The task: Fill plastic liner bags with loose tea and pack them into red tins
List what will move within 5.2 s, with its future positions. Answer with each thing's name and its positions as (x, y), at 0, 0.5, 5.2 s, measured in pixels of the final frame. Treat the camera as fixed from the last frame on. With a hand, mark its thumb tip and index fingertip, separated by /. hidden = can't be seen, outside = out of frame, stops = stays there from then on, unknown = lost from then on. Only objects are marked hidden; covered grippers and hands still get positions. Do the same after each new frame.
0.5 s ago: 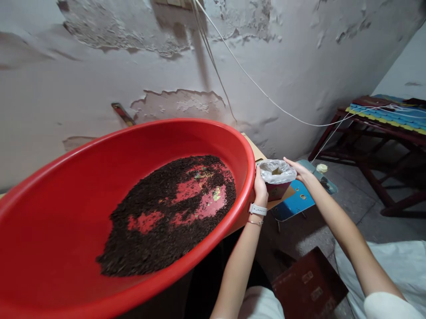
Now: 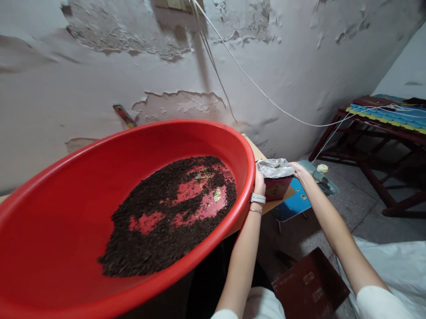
red tin with plastic liner: (276, 178) (277, 181) (95, 151)
right hand: (279, 162)/(281, 164) (296, 164)/(293, 164) (160, 238)/(167, 239)

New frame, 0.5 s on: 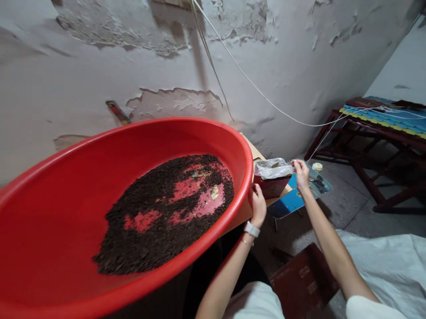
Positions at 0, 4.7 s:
red tin with plastic liner: (274, 177) (90, 147)
left hand: (261, 184)/(262, 181) (125, 164)/(71, 141)
right hand: (292, 161)/(289, 162) (157, 235)/(165, 237)

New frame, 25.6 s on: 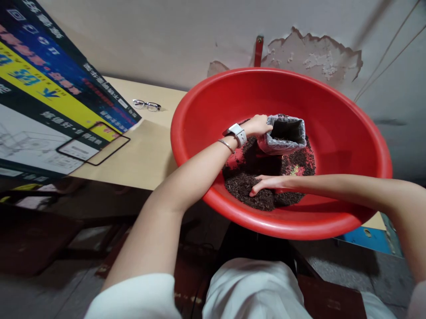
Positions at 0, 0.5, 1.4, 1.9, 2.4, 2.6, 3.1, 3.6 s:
right hand: (250, 196)/(248, 184) (277, 135)/(275, 130) (265, 172)/(270, 169) (224, 187)/(230, 176) (248, 182)/(239, 175) (268, 164)/(262, 157) (280, 119)/(278, 114) (288, 137)/(285, 140)

